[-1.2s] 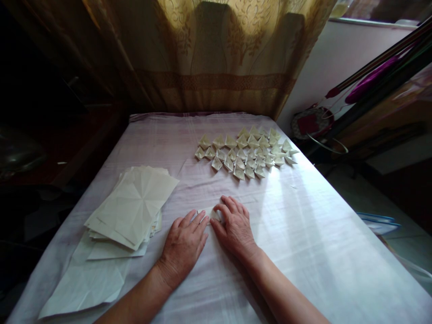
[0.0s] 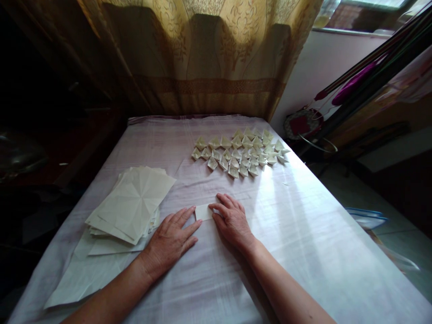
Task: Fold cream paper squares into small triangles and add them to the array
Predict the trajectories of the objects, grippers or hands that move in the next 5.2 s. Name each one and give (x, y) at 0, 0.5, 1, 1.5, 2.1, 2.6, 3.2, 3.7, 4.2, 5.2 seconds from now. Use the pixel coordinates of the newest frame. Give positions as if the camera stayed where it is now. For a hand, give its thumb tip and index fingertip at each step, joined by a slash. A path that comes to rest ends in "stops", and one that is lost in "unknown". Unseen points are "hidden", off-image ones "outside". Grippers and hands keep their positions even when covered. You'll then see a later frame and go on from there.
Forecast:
left hand: (196, 235)/(202, 222) (190, 229)/(197, 221) (193, 220)/(198, 218) (203, 215)/(203, 215) (206, 214)/(209, 212) (204, 215)/(205, 215) (190, 218)/(196, 213) (206, 237)/(205, 211) (203, 239)/(203, 212) (197, 244)/(197, 218)
right hand: (216, 213)/(209, 207) (216, 213)/(209, 207) (216, 213)/(209, 207) (216, 213)/(210, 207) (215, 212)/(210, 206) (215, 213)/(210, 207) (214, 214)/(209, 207) (214, 214)/(208, 206) (213, 219)/(209, 204) (207, 231)/(207, 209)

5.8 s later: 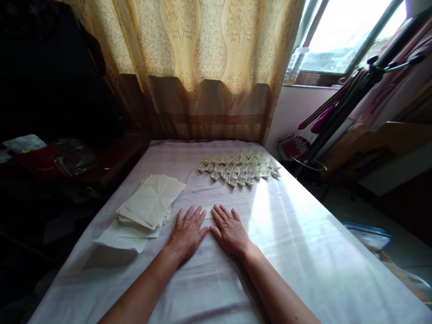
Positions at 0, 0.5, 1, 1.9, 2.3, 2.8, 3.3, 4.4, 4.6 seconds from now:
left hand: (208, 227)/(206, 212) (208, 237)/(206, 216) (203, 230)/(204, 219) (205, 231)/(207, 219) (202, 232)/(205, 220) (202, 219)/(204, 214) (199, 213)/(198, 210) (196, 220)/(199, 214) (196, 220)/(200, 214)
right hand: (210, 225)/(210, 210) (210, 226)/(210, 209) (212, 227)/(208, 214) (211, 229)/(206, 217) (215, 226)/(208, 222) (210, 213)/(212, 217) (209, 212)/(204, 206) (210, 212)/(207, 212) (211, 211)/(208, 212)

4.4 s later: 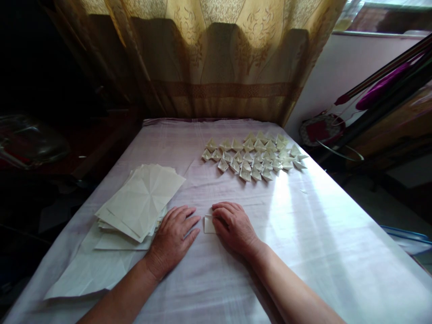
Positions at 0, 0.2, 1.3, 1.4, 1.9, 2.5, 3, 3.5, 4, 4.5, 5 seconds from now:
small folded cream paper: (210, 224) (210, 224) (203, 224) (201, 224) (204, 226) (208, 225) (206, 221) stops
left hand: (197, 228)/(200, 219) (197, 228)/(202, 220) (194, 225)/(202, 213) (192, 224)/(200, 212) (192, 221)/(198, 220) (197, 228)/(198, 229) stops
right hand: (215, 218)/(211, 218) (216, 218)/(212, 219) (209, 225)/(201, 221) (207, 228)/(199, 220) (209, 240)/(206, 244) (207, 247)/(203, 247) (215, 231)/(214, 238) (213, 227)/(214, 234) stops

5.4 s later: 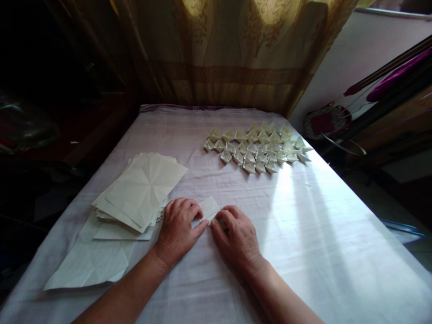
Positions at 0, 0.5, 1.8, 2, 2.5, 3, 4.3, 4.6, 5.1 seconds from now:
small folded cream paper: (209, 210) (210, 212) (213, 215) (214, 216) (217, 217) (218, 215) stops
left hand: (204, 220)/(201, 219) (203, 219)/(200, 218) (198, 222)/(207, 215) (208, 229)/(211, 223) (214, 235)/(218, 233) (213, 223)/(211, 217) (212, 225)/(216, 223) stops
right hand: (216, 219)/(215, 222) (222, 223)/(224, 224) (228, 222)/(223, 224) (217, 232)/(217, 226) (222, 231)/(219, 231) (225, 227)/(220, 227) (224, 224)/(222, 227) (223, 224)/(219, 226) (223, 224)/(217, 223)

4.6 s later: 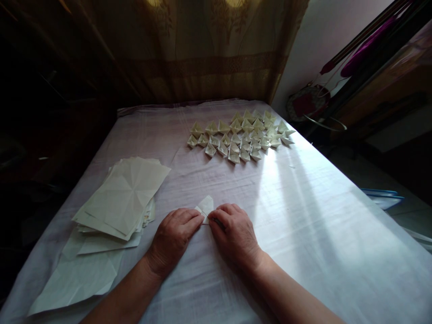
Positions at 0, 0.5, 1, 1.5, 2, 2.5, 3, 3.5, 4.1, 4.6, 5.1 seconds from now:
left hand: (199, 222)/(205, 218) (200, 221)/(205, 218) (200, 221)/(208, 215) (196, 231)/(205, 220) (187, 236)/(195, 223) (200, 235)/(202, 221) (204, 241)/(207, 223) (205, 244)/(208, 225) (201, 245)/(202, 225) (200, 226)/(204, 216) (198, 217)/(205, 216)
right hand: (211, 218)/(208, 220) (211, 218)/(205, 218) (210, 219)/(204, 219) (209, 222)/(206, 223) (209, 223)/(206, 223) (212, 223)/(205, 222) (215, 218)/(205, 218) (216, 217)/(207, 218) (215, 217)/(206, 218) (216, 219)/(206, 218) (218, 219)/(205, 212)

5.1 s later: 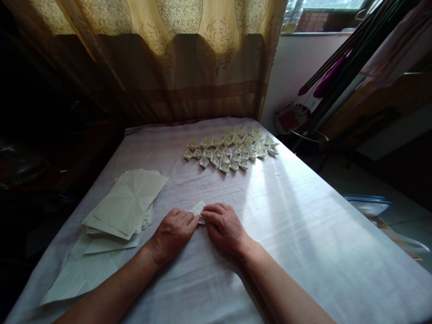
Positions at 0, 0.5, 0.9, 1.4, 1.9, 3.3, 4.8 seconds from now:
small folded cream paper: (198, 212) (203, 224) (200, 221) (198, 217) (199, 215) (199, 226) (200, 225)
left hand: (192, 220)/(198, 220) (198, 230)/(203, 227) (192, 226)/(198, 222) (198, 229)/(201, 223) (186, 223)/(194, 220) (190, 230)/(196, 219) (194, 232)/(198, 221)
right hand: (210, 223)/(198, 216) (210, 222)/(204, 219) (208, 224)/(204, 222) (205, 224)/(205, 227) (205, 222)/(202, 218) (206, 220)/(204, 223) (214, 229)/(204, 224)

